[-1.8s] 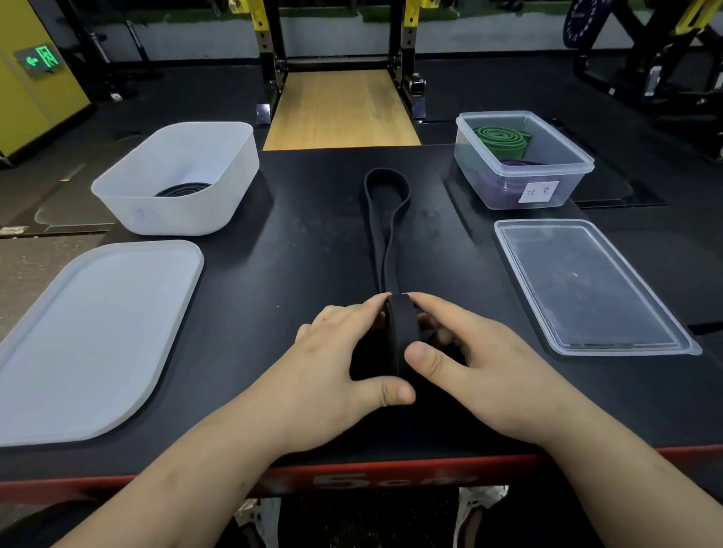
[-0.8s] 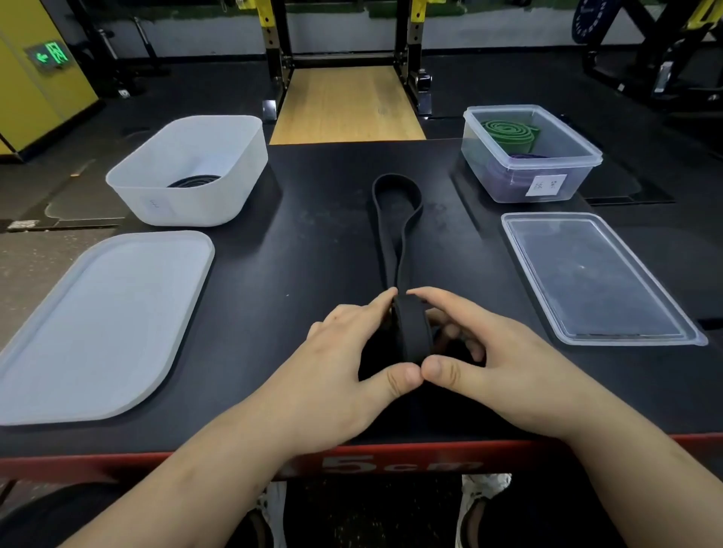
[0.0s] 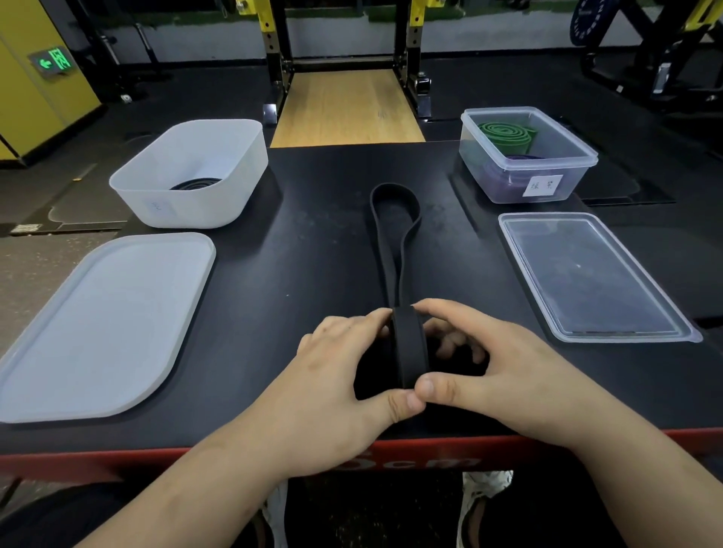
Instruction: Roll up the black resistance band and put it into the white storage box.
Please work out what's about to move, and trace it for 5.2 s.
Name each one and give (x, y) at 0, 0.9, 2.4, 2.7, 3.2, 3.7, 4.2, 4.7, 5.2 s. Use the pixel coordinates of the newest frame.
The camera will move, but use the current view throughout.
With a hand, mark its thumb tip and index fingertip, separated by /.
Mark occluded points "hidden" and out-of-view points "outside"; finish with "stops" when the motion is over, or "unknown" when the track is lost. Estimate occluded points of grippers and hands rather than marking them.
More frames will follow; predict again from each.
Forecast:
right hand: (418, 396)/(405, 306) (421, 353)/(399, 298) (419, 375)/(400, 302) (416, 368)/(396, 293) (416, 349)/(395, 313) (410, 372)/(396, 302) (408, 365)/(391, 308) (404, 374)/(391, 304) (408, 388)/(389, 314)

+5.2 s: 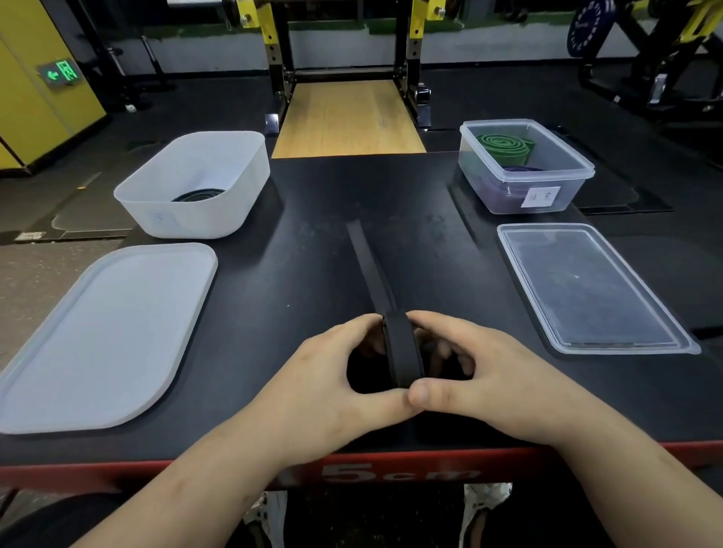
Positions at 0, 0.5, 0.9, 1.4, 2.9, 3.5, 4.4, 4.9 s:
black resistance band: (398, 328) (403, 335) (409, 336) (407, 335) (406, 336) (414, 346) stops
left hand: (432, 394)/(423, 327) (432, 414)/(419, 329) (432, 407)/(424, 332) (434, 392)/(422, 316) (431, 407)/(423, 313) (440, 421)/(426, 326) (450, 407)/(432, 312) (439, 399)/(433, 311)
right hand: (408, 400)/(389, 326) (409, 398)/(389, 321) (409, 408)/(391, 316) (408, 397)/(393, 314) (407, 372)/(393, 316) (420, 386)/(395, 323) (419, 371)/(398, 313) (418, 372)/(395, 311)

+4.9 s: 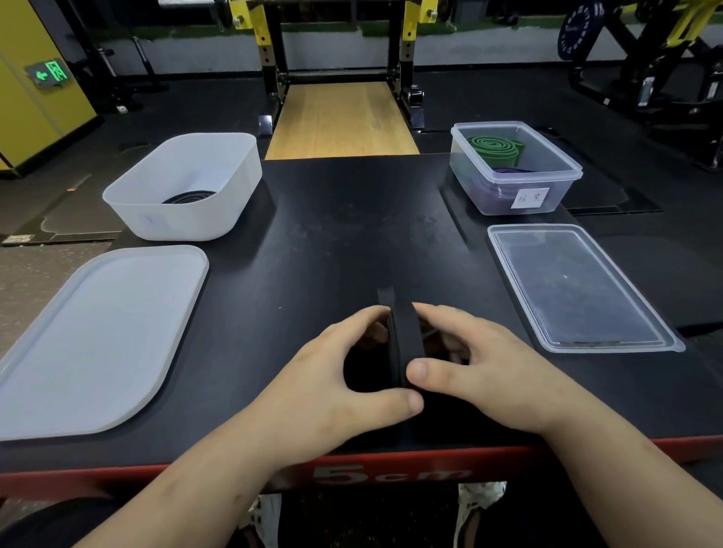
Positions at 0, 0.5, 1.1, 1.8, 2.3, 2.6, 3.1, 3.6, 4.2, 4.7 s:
black resistance band: (404, 341) (405, 342) (403, 314) (398, 305) (391, 300) (401, 297) (373, 284) (384, 338) (389, 348) (389, 350)
left hand: (428, 398)/(423, 311) (428, 402)/(419, 309) (406, 358)/(406, 312) (414, 345)/(418, 302) (393, 330)/(389, 296) (396, 336)/(392, 290) (391, 334)/(385, 281) (371, 388)/(380, 283) (399, 387)/(386, 286) (392, 403)/(383, 299)
right hand: (407, 372)/(385, 312) (407, 361)/(385, 308) (419, 312)/(388, 290) (404, 308)/(389, 295) (380, 263)/(376, 284) (397, 267)/(386, 279) (372, 293)/(376, 259) (395, 404)/(380, 276) (401, 403)/(392, 285) (396, 406)/(381, 288)

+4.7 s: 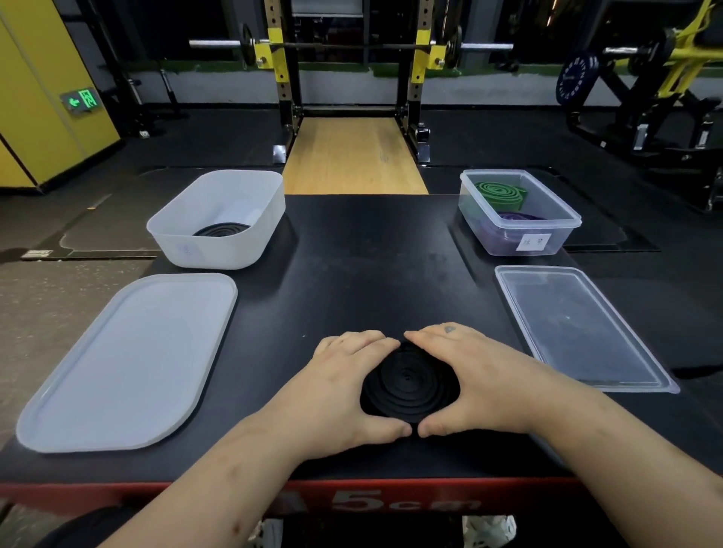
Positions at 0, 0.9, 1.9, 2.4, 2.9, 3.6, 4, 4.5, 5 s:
black resistance band: (408, 382) (218, 194) (209, 224) (361, 400) stops
white storage box: (219, 220) (219, 220) (224, 222) (229, 223) (267, 219) (330, 283) (353, 348) (363, 360) (362, 359)
left hand: (412, 432)/(403, 334) (228, 230)/(232, 191) (194, 212)/(201, 220) (198, 209)/(197, 198) (242, 211)/(242, 214) (295, 257)/(285, 253) (334, 320)/(329, 289) (350, 338)/(336, 310) (345, 331)/(333, 308)
right hand: (415, 435)/(400, 323) (230, 230)/(228, 184) (246, 213)/(247, 211) (257, 212)/(252, 205) (304, 216)/(294, 204) (394, 286)/(366, 242) (429, 354)/(394, 298) (370, 315)/(362, 292) (371, 321)/(366, 304)

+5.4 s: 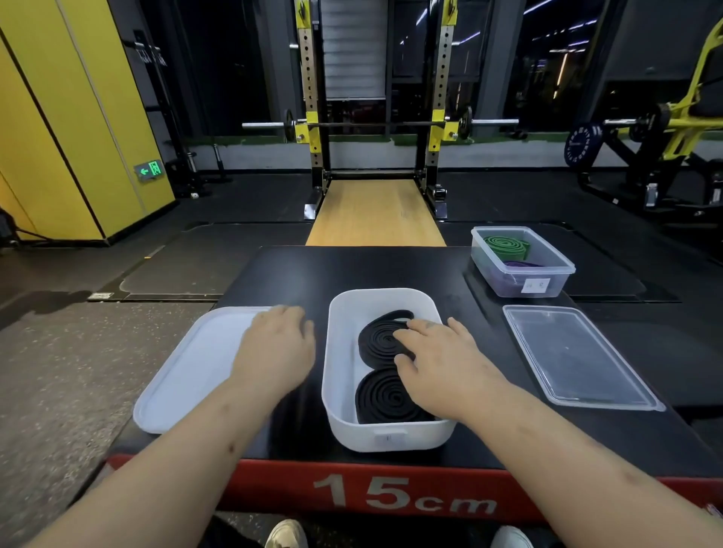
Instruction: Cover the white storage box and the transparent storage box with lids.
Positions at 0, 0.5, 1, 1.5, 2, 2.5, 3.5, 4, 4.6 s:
white box lid: (211, 366) (213, 367) (274, 259) (388, 290) (396, 355) stops
left hand: (303, 322)/(299, 338) (278, 362)/(259, 363) (251, 276)/(256, 267) (307, 270)/(311, 240) (341, 350)/(340, 319) (343, 353)/(341, 325) (374, 334)/(364, 318) (370, 316)/(362, 308) (371, 307)/(369, 302)
right hand: (401, 349)/(396, 329) (403, 351)/(393, 329) (417, 341)/(402, 316) (447, 297)/(447, 274) (450, 341)/(452, 329) (448, 347)/(448, 337) (409, 334)/(408, 308) (406, 320)/(405, 299) (399, 309)/(391, 284)

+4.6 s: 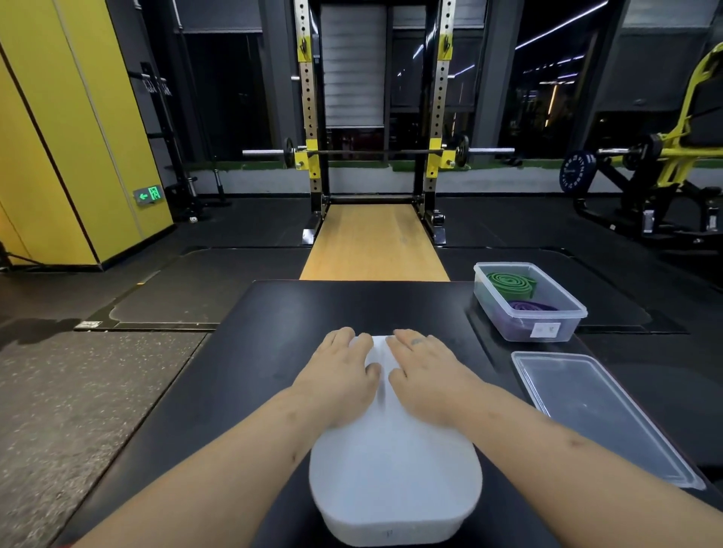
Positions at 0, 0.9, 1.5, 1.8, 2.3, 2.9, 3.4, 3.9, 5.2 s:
left hand: (369, 360)/(366, 353) (364, 367)/(358, 334) (365, 383)/(358, 350) (367, 412)/(361, 372) (367, 429)/(362, 393) (366, 436)/(354, 386) (372, 410)/(358, 367) (364, 382)/(355, 346) (359, 371)/(356, 336)
right hand: (400, 363)/(390, 332) (403, 365)/(398, 332) (411, 384)/(399, 348) (417, 421)/(403, 375) (418, 454)/(397, 390) (419, 447)/(409, 392) (413, 412)/(409, 367) (407, 386)/(404, 347) (403, 370)/(397, 335)

